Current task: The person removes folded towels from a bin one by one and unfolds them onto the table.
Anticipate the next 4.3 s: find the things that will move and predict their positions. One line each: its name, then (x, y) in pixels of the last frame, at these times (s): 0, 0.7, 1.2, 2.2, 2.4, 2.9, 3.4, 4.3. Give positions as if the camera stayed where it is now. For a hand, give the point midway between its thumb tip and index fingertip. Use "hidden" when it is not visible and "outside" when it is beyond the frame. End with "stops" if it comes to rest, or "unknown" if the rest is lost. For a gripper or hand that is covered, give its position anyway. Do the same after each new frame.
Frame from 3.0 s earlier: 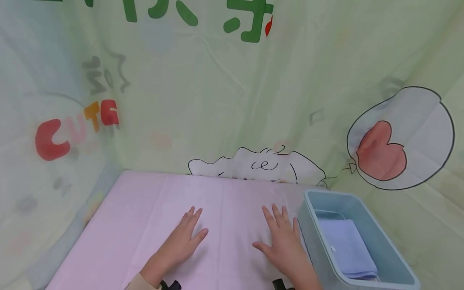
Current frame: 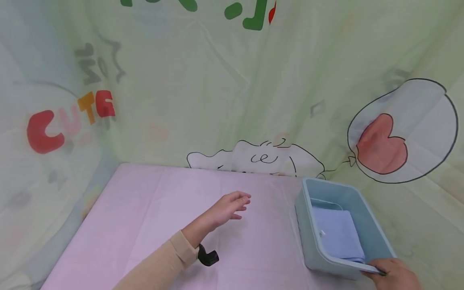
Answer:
light blue plastic bin: (342, 230) (327, 227) (305, 224) (286, 225) stops
lavender-blue towel: (338, 234) (322, 231) (300, 230) (282, 230) (278, 230) stops
left hand: (261, 197) (259, 195) (262, 194) (284, 191) (286, 191) (291, 189) (297, 184) (294, 197)
right hand: (373, 273) (357, 267) (337, 266) (316, 266) (314, 266) stops

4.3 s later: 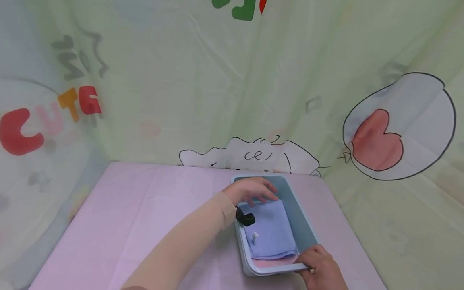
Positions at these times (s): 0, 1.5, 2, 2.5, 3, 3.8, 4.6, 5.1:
lavender-blue towel: (270, 230) (270, 228) (270, 228) (271, 228) (271, 228) (271, 228) (274, 226) (277, 221)
left hand: (288, 196) (276, 207) (272, 211) (270, 210) (270, 211) (271, 207) (283, 207) (288, 204)

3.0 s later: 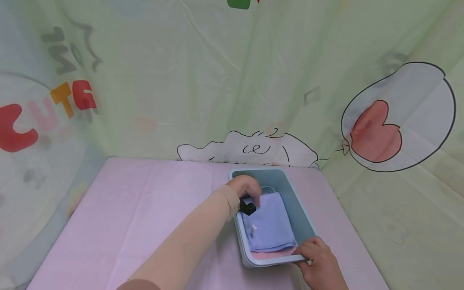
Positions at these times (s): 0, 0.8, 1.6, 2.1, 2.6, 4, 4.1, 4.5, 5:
light blue plastic bin: (273, 217) (272, 217) (273, 217) (273, 218) (273, 218) (288, 218) (291, 218) (298, 217) (308, 219)
lavender-blue towel: (270, 222) (269, 221) (273, 220) (275, 215) (277, 206) (247, 200) (243, 203) (229, 222) (211, 235)
left hand: (269, 205) (270, 201) (282, 201) (286, 197) (287, 189) (251, 185) (249, 188) (234, 206) (220, 219)
right hand: (305, 259) (306, 259) (304, 259) (304, 259) (302, 259) (316, 259) (318, 259) (329, 261) (340, 261)

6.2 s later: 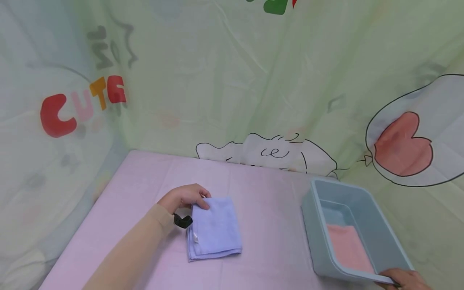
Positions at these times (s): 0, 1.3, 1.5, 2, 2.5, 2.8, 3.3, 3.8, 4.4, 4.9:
lavender-blue towel: (215, 228) (205, 215) stops
left hand: (221, 207) (213, 194) (214, 191) (212, 182) (208, 187) (202, 195) (198, 207) (192, 221) (194, 236) (197, 239)
right hand: (388, 280) (388, 274) (381, 267) (360, 251) (307, 225) (277, 209) (252, 196) (228, 193) (214, 189) (208, 190)

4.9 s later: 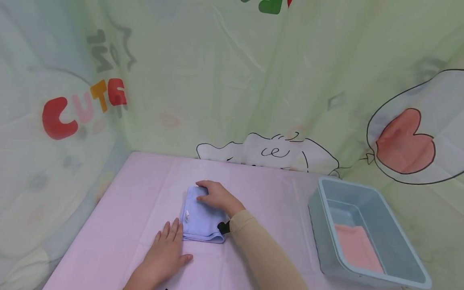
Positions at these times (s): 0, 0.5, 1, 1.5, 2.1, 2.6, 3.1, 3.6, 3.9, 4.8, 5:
lavender-blue towel: (204, 214) (203, 216) (204, 214) (209, 215) (212, 217) (217, 218) (224, 220) (230, 221) stops
right hand: (208, 190) (208, 193) (214, 192) (223, 191) (238, 192) (255, 194) (268, 201) (278, 205) (282, 207) (280, 201) (276, 196)

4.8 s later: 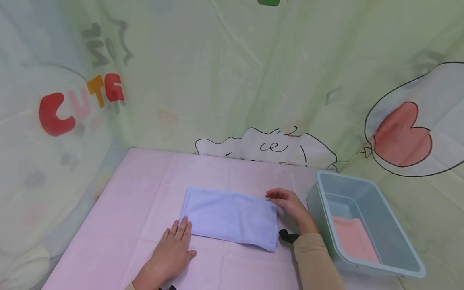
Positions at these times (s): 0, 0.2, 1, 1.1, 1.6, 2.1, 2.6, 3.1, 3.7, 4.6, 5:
lavender-blue towel: (231, 217) (231, 217) (229, 218) (230, 217) (228, 218) (228, 219) (226, 220) (224, 221) (220, 222) (212, 221) (206, 221)
left hand: (204, 236) (206, 236) (219, 245) (219, 246) (216, 239) (210, 229) (206, 218) (203, 211) (200, 200) (204, 189) (206, 183)
right hand: (279, 195) (275, 191) (257, 195) (258, 197) (259, 201) (260, 204) (260, 209) (258, 214) (257, 220) (246, 233) (239, 239)

